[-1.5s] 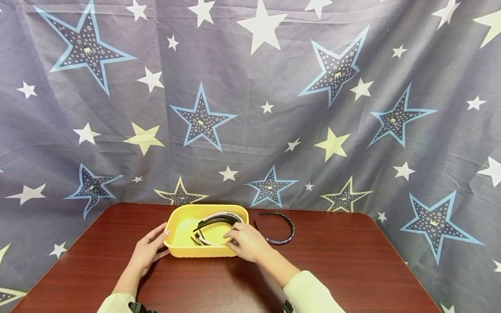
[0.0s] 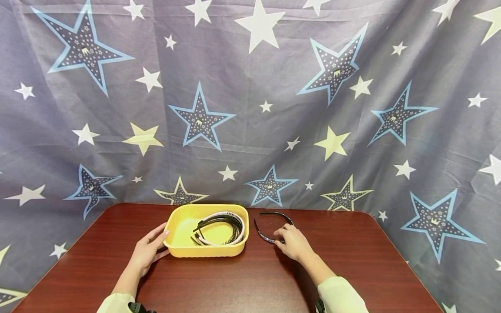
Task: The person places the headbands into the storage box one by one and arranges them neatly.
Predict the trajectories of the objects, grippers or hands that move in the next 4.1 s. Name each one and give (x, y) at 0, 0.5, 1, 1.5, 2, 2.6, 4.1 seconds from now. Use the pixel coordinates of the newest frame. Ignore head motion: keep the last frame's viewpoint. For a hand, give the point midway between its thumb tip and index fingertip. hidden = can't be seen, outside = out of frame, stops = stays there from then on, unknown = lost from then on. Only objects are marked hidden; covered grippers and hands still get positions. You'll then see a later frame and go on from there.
black headband with blue pattern: (276, 228) (276, 227) (277, 228) (280, 225) (276, 222) (265, 219) (223, 227)
right hand: (270, 238) (271, 242) (275, 242) (281, 240) (280, 235) (270, 232) (230, 236)

